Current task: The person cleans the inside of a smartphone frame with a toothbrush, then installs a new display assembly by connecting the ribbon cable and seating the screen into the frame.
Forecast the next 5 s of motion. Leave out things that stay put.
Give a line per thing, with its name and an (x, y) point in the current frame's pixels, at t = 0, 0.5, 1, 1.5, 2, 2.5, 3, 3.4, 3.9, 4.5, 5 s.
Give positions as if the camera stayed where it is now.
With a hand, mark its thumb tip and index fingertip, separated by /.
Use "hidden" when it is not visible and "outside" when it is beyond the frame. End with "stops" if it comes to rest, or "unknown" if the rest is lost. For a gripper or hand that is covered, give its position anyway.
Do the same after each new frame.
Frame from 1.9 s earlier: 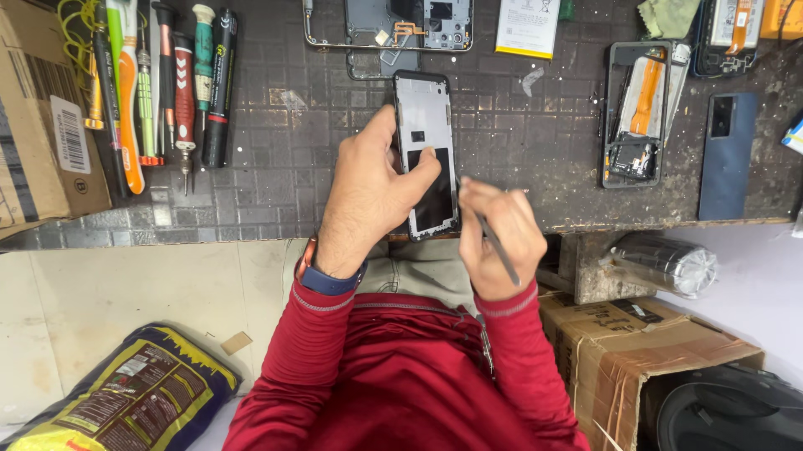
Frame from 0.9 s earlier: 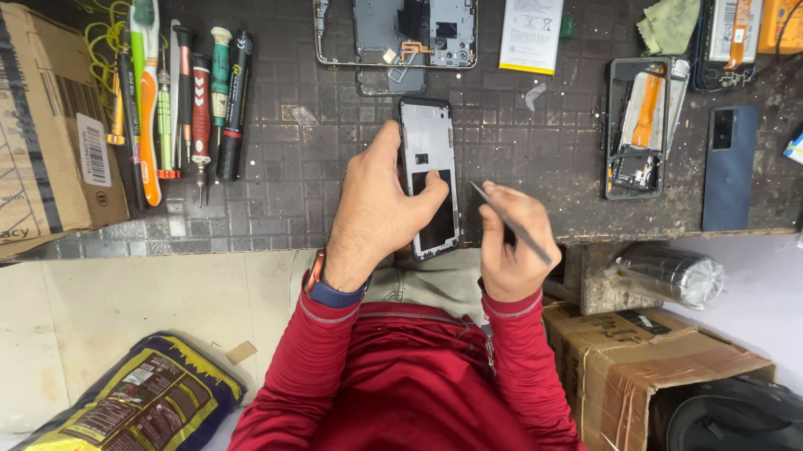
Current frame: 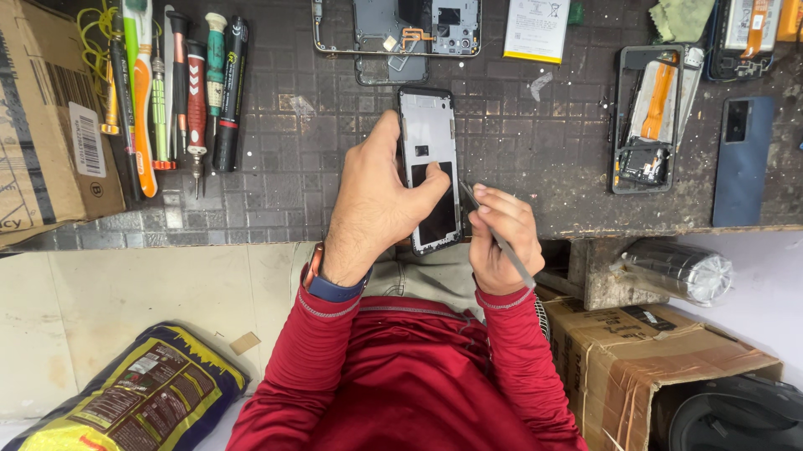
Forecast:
smartphone frame with silver plate and black pad: (430, 169) (450, 147) (462, 124) (413, 186) (372, 198) (391, 195) (386, 181) (369, 179) (354, 208) (359, 225) (376, 222)
metal tweezers: (499, 237) (513, 220) (518, 204) (451, 228) (407, 232) (429, 229) (421, 218) (403, 186) (394, 209) (400, 209) (432, 197)
left hand: (430, 165)/(408, 142) (454, 141)/(430, 118) (469, 127)/(452, 100) (422, 180)/(414, 152) (378, 191)/(372, 166) (396, 189)/(391, 162) (392, 174)/(385, 147) (371, 172)/(366, 145) (357, 202)/(352, 173) (362, 219)/(358, 191) (380, 218)/(378, 183)
right hand: (464, 207)/(482, 210) (483, 185)/(499, 188) (499, 179)/(505, 174) (444, 198)/(444, 199) (400, 211)/(398, 208) (420, 206)/(421, 202) (416, 196)/(415, 192) (393, 166)/(395, 167) (381, 188)/(384, 190) (385, 192)/(392, 196) (405, 178)/(419, 184)

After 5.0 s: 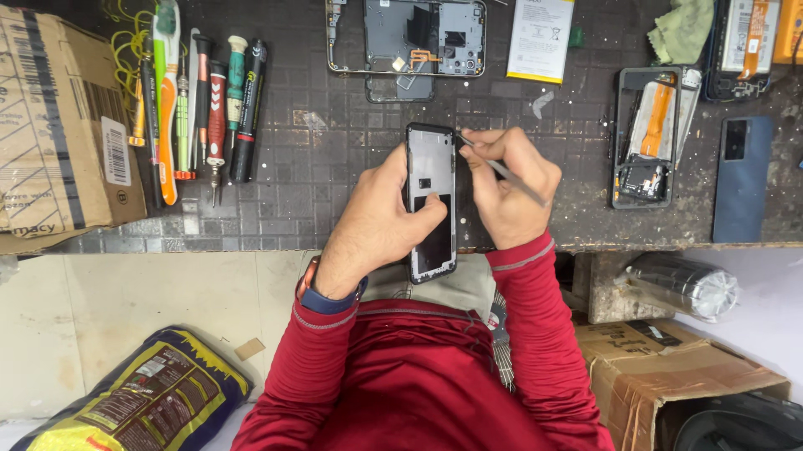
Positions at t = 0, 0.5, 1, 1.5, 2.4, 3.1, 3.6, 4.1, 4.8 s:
smartphone frame with silver plate and black pad: (433, 200) (448, 201) (465, 234) (362, 236) (327, 246) (314, 243) (313, 239) stops
metal tweezers: (502, 170) (558, 144) (569, 159) (532, 223) (457, 256) (440, 258) (451, 231) (448, 213) (407, 165)
left hand: (438, 195)/(437, 154) (451, 200)/(455, 155) (442, 277)/(432, 152) (412, 248)/(388, 181) (368, 261)/(352, 204) (355, 260)/(346, 203) (353, 256)/(341, 190) (357, 252)/(345, 190) (354, 249)/(345, 190)
right hand: (468, 148)/(487, 155) (500, 128)/(531, 129) (526, 132)/(547, 141) (485, 188)/(505, 194) (424, 240)/(423, 235) (409, 240)/(405, 234) (410, 227)/(407, 220) (406, 208)/(403, 202) (380, 172)/(380, 170)

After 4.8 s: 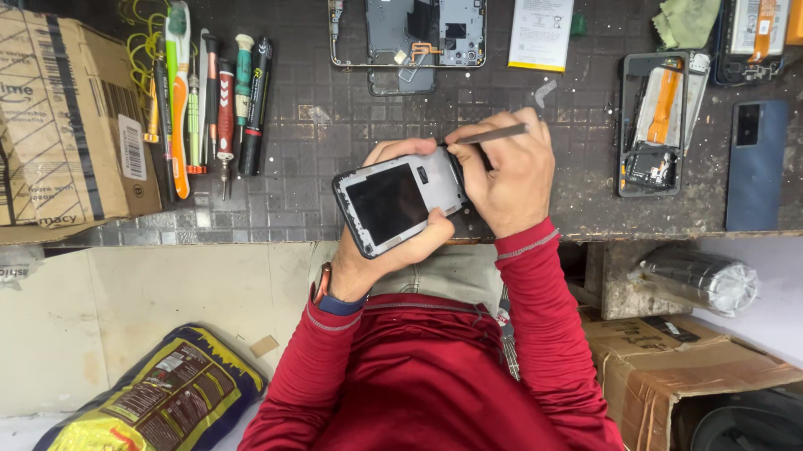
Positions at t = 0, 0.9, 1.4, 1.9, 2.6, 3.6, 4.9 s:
smartphone frame with silver plate and black pad: (399, 200) (400, 167) (389, 166) (391, 165) (386, 164) (383, 165) (370, 173)
metal tweezers: (483, 137) (549, 167) (506, 189) (503, 190) (489, 194) (467, 179) (582, 77)
left hand: (437, 216)/(433, 157) (410, 171)/(421, 168) (404, 169)/(398, 184) (406, 163)/(400, 178) (402, 163)/(397, 184) (395, 162)/(390, 191) (384, 174)/(374, 190)
right hand: (456, 144)/(457, 142) (505, 182)/(504, 174) (478, 199)/(477, 197) (479, 196)/(477, 196) (465, 197)/(465, 193) (444, 183)/(444, 177) (543, 124)/(554, 103)

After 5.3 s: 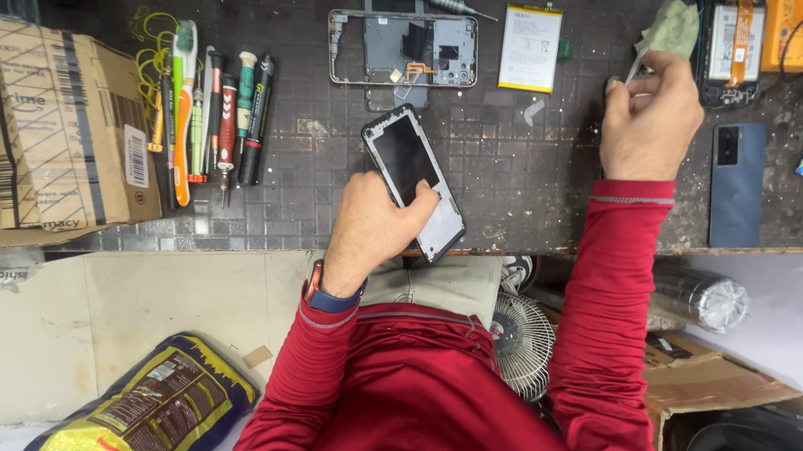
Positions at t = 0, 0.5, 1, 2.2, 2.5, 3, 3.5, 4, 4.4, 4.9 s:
smartphone frame with silver plate and black pad: (413, 183) (408, 187) (386, 220) (320, 213) (275, 197) (258, 220) (254, 234) (271, 239) (289, 250) (271, 318)
metal tweezers: (645, 50) (597, 52) stops
orange and white toothbrush: (183, 114) (183, 114) (183, 114) (449, 65) (545, 47) (446, 241) (422, 289) (449, 271) (505, 292) (489, 305)
left hand: (426, 187)/(414, 199) (422, 193)/(411, 204) (396, 233)/(399, 207) (320, 224)/(305, 170) (317, 218)/(311, 157) (307, 270)/(310, 178) (306, 284)/(325, 213) (326, 295)/(346, 223) (337, 309)/(367, 237) (250, 392)/(316, 238)
right hand: (619, 89)/(645, 63) (608, 88)/(611, 75) (331, 44)/(319, 11) unknown

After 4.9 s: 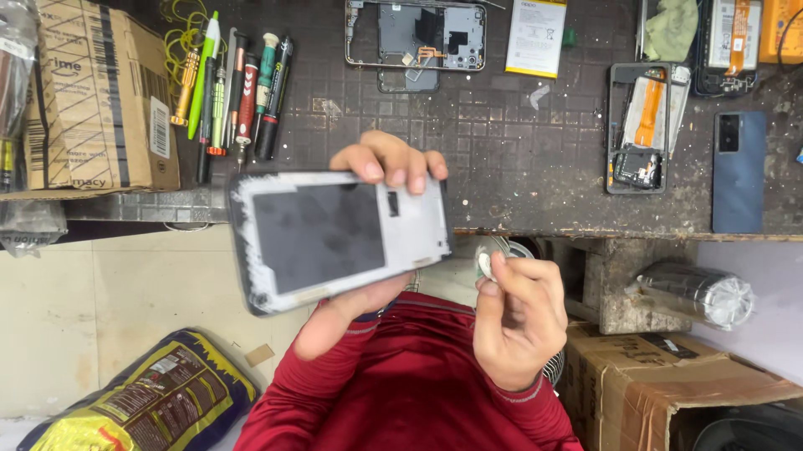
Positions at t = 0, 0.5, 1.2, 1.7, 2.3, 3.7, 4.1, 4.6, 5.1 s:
smartphone frame with silver plate and black pad: (341, 237) (378, 261) (396, 249) (409, 258) (472, 267) (401, 197) (395, 198) (392, 211) (438, 227)
orange and white toothbrush: (509, 291) (492, 271) (465, 359) (472, 302) (533, 282) (518, 326) (522, 319) (522, 329) (437, 357)
left hand: (326, 296)/(379, 172) (276, 243)/(377, 261) (347, 236)/(388, 246) (374, 263)/(402, 255) (452, 293)/(424, 223) (392, 198)/(417, 142) (383, 205)/(404, 143) (238, 251)/(377, 183) (317, 271)/(401, 236)
right hand: (494, 280)/(500, 258) (475, 261)/(479, 239) (433, 330)/(445, 334) (458, 297)/(463, 268) (529, 273)/(506, 262) (494, 281)/(496, 278) (502, 272)/(504, 272) (499, 297)/(509, 282) (418, 339)/(416, 332)

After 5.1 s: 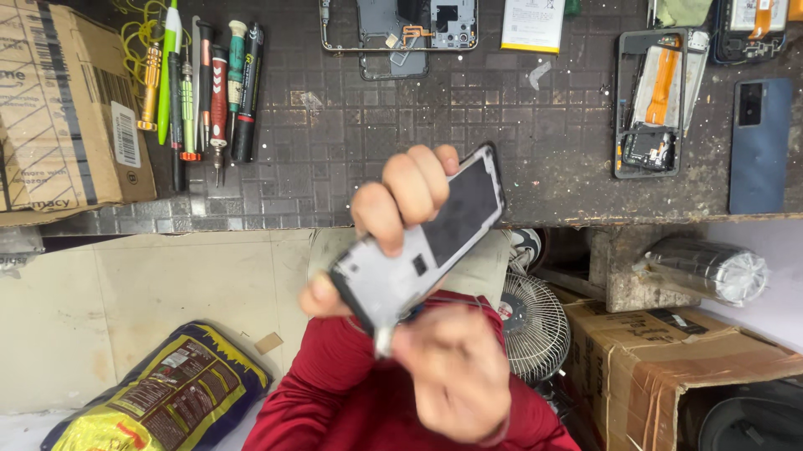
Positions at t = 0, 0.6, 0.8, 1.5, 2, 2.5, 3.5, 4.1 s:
smartphone frame with silver plate and black pad: (420, 238) (428, 235) (434, 226) (437, 229) (523, 240) (554, 230) (427, 195) (425, 202)
orange and white toothbrush: (433, 357) (542, 301) (438, 359) (511, 299) (560, 268) (598, 274) (524, 314) (475, 313)
left hand: (297, 292)/(384, 248) (326, 318)/(393, 264) (343, 300)/(400, 250) (315, 266)/(384, 247) (409, 310)/(434, 231) (455, 331)/(463, 143) (326, 222)/(479, 161) (357, 253)/(465, 142)
right hand: (411, 343)/(406, 340) (524, 265)/(522, 250) (404, 344)/(405, 345) (494, 283)/(523, 260) (568, 257)/(618, 234) (578, 255)/(639, 230) (504, 289)/(515, 268) (450, 286)/(452, 274)

